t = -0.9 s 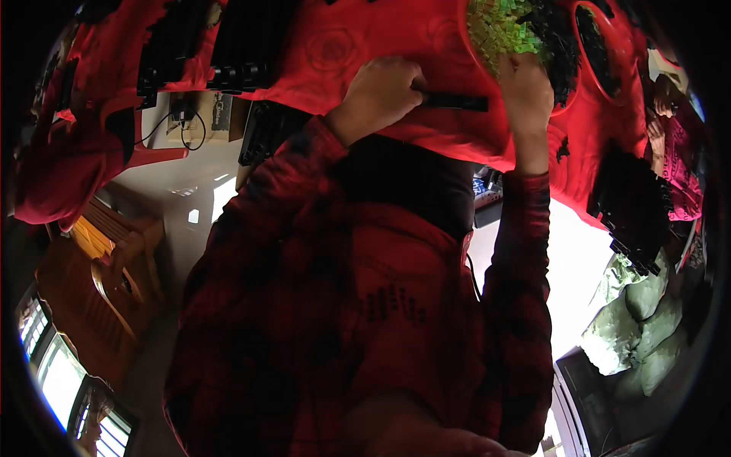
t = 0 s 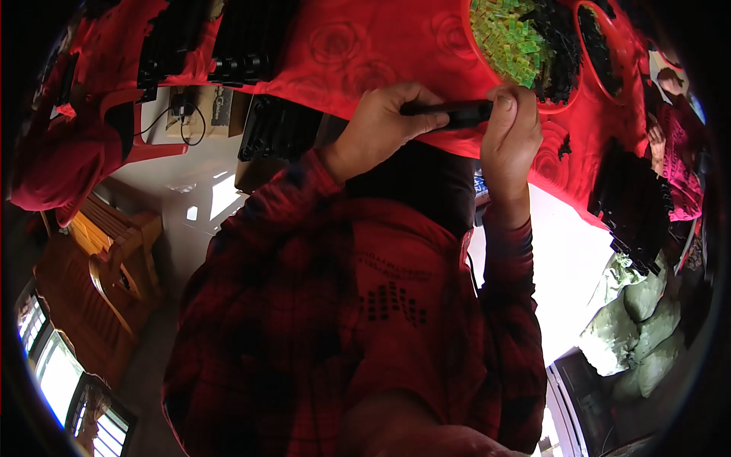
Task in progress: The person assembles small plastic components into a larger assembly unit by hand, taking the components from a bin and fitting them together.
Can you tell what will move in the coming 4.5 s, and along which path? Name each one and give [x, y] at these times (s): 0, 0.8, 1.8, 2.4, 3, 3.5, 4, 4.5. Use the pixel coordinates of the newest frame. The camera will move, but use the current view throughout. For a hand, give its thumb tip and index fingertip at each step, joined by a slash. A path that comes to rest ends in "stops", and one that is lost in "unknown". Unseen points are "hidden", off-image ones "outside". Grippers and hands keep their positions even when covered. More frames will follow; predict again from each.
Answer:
long black plastic housing: [427, 114] [424, 119] [410, 99] [407, 97] [409, 98] [411, 98] [410, 96] [421, 98]
left hand: [443, 122]/[442, 110] [431, 119]/[426, 116] [414, 93]/[410, 83] [415, 94]/[410, 73] [417, 94]/[411, 74] [409, 94]/[412, 74] [411, 94]/[412, 75] [414, 97]/[417, 85]
right hand: [495, 94]/[495, 93] [489, 96]/[482, 100] [501, 53]/[518, 59] [444, 99]/[454, 89] [436, 103]/[442, 94] [435, 100]/[438, 94] [435, 97]/[437, 91] [517, 49]/[523, 44]

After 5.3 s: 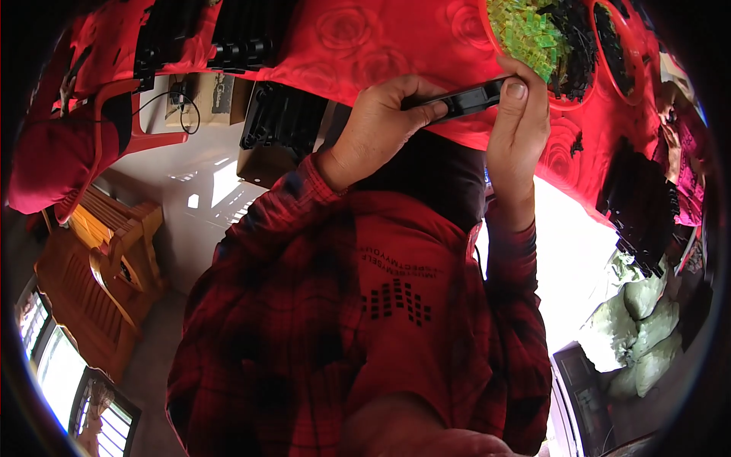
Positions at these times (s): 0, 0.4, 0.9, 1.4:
long black plastic housing: [441, 106] [431, 117] [421, 145] [420, 134]
left hand: [438, 108]/[442, 99] [438, 120]/[436, 115] [427, 140]/[418, 123] [416, 137]/[415, 128]
right hand: [516, 81]/[504, 60] [492, 91]/[489, 76] [464, 127]/[473, 107] [476, 106]/[477, 94]

